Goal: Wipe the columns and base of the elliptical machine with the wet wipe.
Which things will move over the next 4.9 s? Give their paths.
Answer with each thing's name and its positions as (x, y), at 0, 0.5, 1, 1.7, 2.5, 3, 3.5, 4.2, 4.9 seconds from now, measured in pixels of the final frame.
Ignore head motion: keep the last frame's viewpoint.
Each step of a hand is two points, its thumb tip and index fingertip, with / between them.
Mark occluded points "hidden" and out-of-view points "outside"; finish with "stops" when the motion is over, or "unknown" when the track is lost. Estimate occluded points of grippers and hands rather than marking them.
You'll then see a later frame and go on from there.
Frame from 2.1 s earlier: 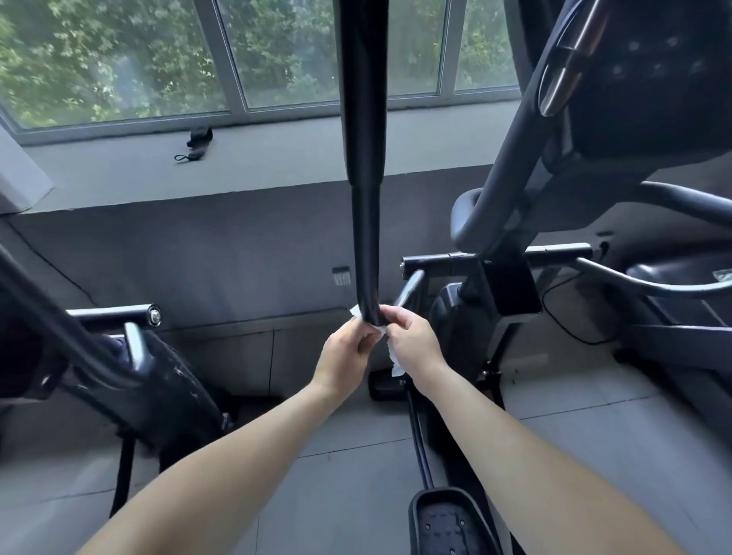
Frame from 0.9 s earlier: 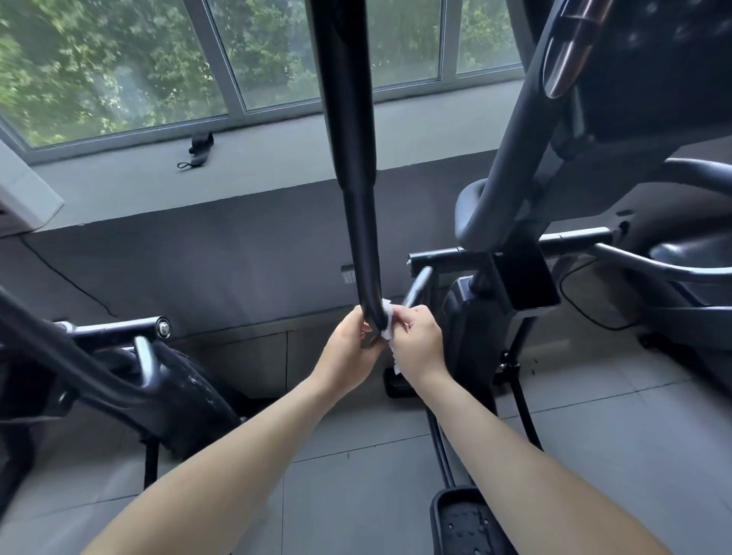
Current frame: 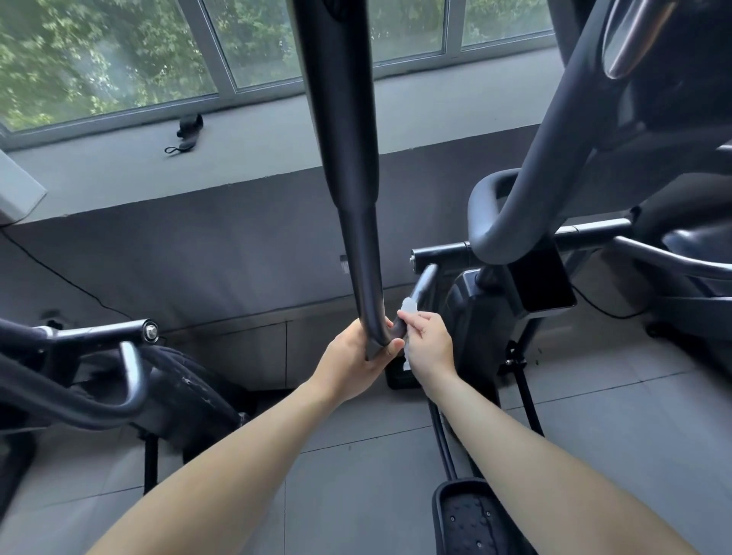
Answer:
white wet wipe: (408, 320) (402, 311) (402, 328) (397, 362) (369, 325) (370, 378) (379, 382) (401, 371) (388, 369)
left hand: (399, 342)/(389, 328) (398, 342)/(392, 333) (397, 342)/(397, 331) (388, 356)/(362, 340) (336, 282)/(332, 277) (345, 297)/(361, 285) (354, 322)/(376, 304) (399, 342)/(409, 325) (394, 319)/(403, 323)
right hand: (411, 319)/(401, 312) (411, 328)/(393, 321) (408, 324)/(388, 322) (390, 334)/(392, 330) (384, 324)/(375, 298) (386, 327)/(389, 281) (386, 336)/(381, 314) (414, 342)/(394, 318) (398, 342)/(377, 337)

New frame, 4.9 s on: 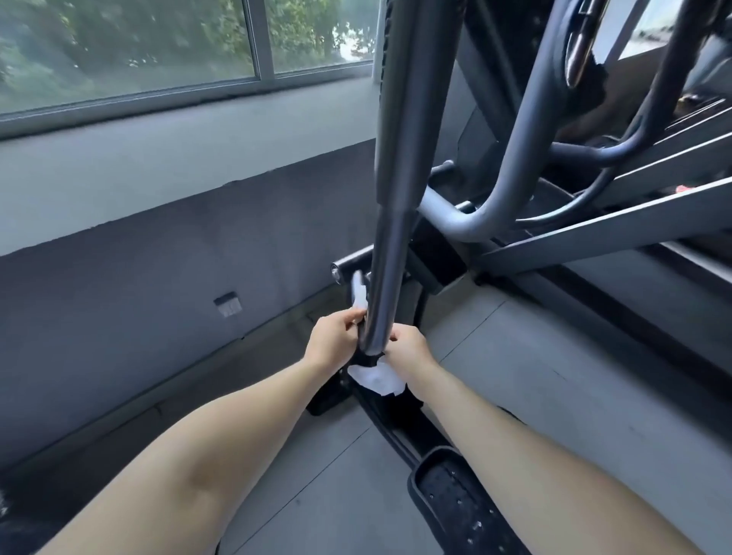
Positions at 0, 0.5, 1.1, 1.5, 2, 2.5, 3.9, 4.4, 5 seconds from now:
white wet wipe: (377, 378) (374, 383) (389, 393) (406, 391) (419, 378) (471, 355) (515, 261) (482, 281) (554, 278)
left hand: (357, 330)/(368, 330) (362, 332)/(376, 333) (365, 356)/(393, 351) (373, 339)/(387, 322) (393, 284)/(382, 300) (456, 332)/(448, 342) (493, 174)/(513, 152) (439, 238)/(465, 213) (534, 221)/(543, 199)
right hand: (380, 347)/(365, 349) (378, 350)/(363, 343) (390, 365)/(363, 345) (409, 354)/(374, 331) (407, 323)/(381, 300) (472, 300)/(454, 285) (528, 178)/(523, 195) (495, 213)/(485, 207) (553, 201)/(554, 212)

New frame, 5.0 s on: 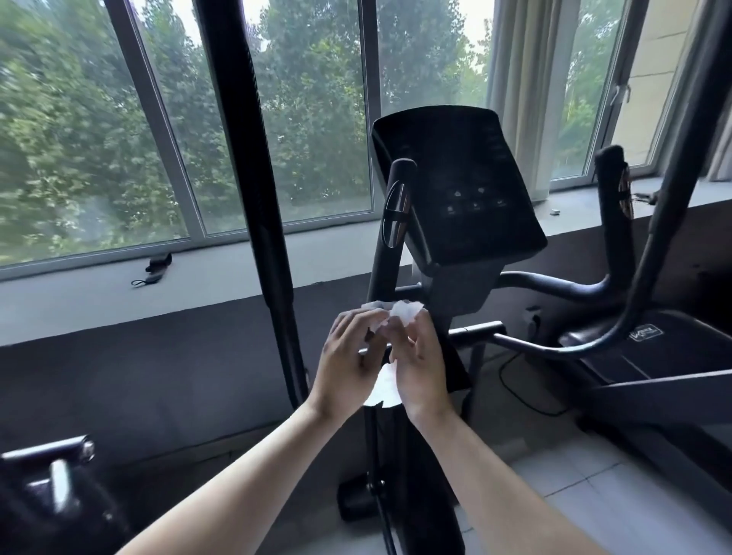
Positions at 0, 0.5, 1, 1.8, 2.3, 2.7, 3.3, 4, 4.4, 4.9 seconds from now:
white wet wipe: (387, 378) (382, 344) (385, 350) (369, 378) (377, 387) (387, 360) (395, 340) (374, 354) (392, 374) (400, 365)
left hand: (381, 331)/(384, 316) (361, 328)/(369, 305) (360, 328)/(372, 306) (352, 333)/(368, 321) (353, 325)/(370, 319) (362, 313)/(388, 317) (385, 301)/(397, 295) (380, 310)/(394, 304) (380, 308)/(391, 316) (378, 275)/(369, 269)
right hand: (384, 318)/(389, 326) (395, 278)/(387, 293) (399, 282)/(392, 302) (364, 319)/(382, 338) (388, 329)/(385, 328) (385, 308)/(381, 310) (401, 293)/(398, 290) (384, 309)/(384, 310) (390, 323)/(386, 323) (407, 308)/(403, 292)

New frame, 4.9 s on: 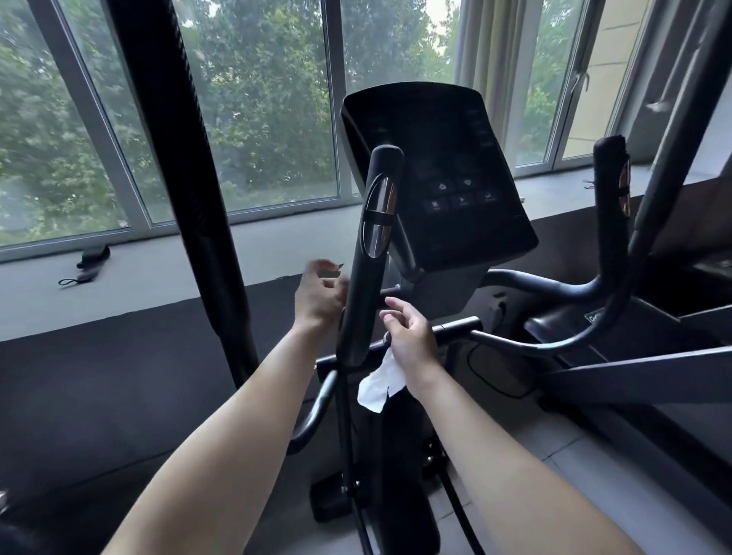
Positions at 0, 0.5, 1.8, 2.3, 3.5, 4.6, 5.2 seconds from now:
white wet wipe: (381, 383) (375, 401) (355, 423) (364, 446) outside (361, 550) outside
left hand: (353, 281)/(342, 274) (377, 289)/(367, 302) (329, 347)/(361, 341) (349, 319)/(362, 296) outside (352, 521)/(355, 509) (359, 542)/(369, 534)
right hand: (386, 317)/(382, 300) (375, 336)/(371, 316) (365, 356)/(348, 329) (380, 357)/(364, 332) outside outside/(369, 536) outside

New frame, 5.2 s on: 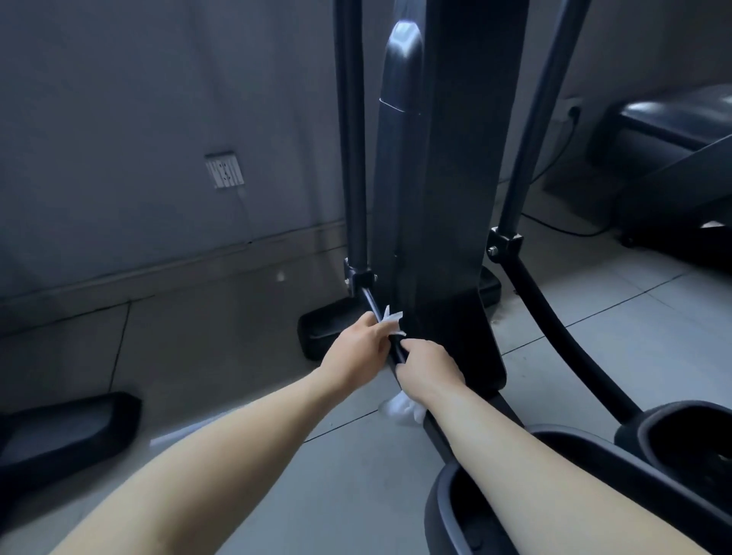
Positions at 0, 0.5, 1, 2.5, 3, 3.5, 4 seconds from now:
white wet wipe: (398, 395) (404, 408) (416, 423) (402, 403) (437, 459) (444, 428) (474, 451)
left hand: (380, 338)/(398, 328) (381, 334)/(398, 323) (386, 360)/(413, 338) (380, 367)/(385, 374) (403, 415)/(410, 409) (429, 401)/(440, 410) (475, 470)/(463, 486)
right hand: (410, 364)/(401, 361) (423, 365)/(411, 351) (435, 372)/(423, 352) (413, 364)/(399, 352) (495, 446)/(472, 452) (477, 417)/(468, 435) (495, 411)/(473, 382)

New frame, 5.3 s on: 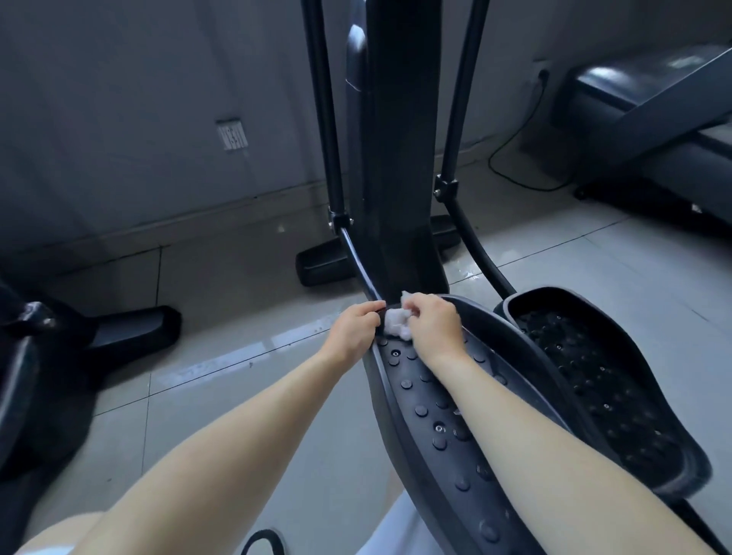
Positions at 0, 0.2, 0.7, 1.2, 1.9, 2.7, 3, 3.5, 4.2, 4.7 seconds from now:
white wet wipe: (398, 320) (414, 311) (421, 314) (401, 312) (376, 312) (352, 337) (349, 329) (344, 306) (333, 293) (335, 329)
black studded elliptical pedal: (469, 429) (469, 429) (469, 429) (469, 429) (469, 429) (502, 417) (506, 418) (499, 400) (497, 383) (493, 367)
left hand: (372, 325)/(389, 308) (373, 324)/(385, 307) (373, 325)/(386, 308) (375, 325)/(388, 309) (354, 330)/(347, 296) (352, 347)/(367, 332) (346, 336)/(361, 326) (360, 324)/(369, 326) (345, 307)/(356, 308) (319, 300)/(335, 309)
right hand: (418, 316)/(406, 316) (434, 301)/(428, 303) (429, 306)/(432, 327) (407, 310)/(397, 320) (396, 316)/(373, 316) (363, 326)/(345, 335) (361, 315)/(349, 324) (354, 295)/(342, 294) (353, 300)/(346, 307) (351, 329)/(346, 343)

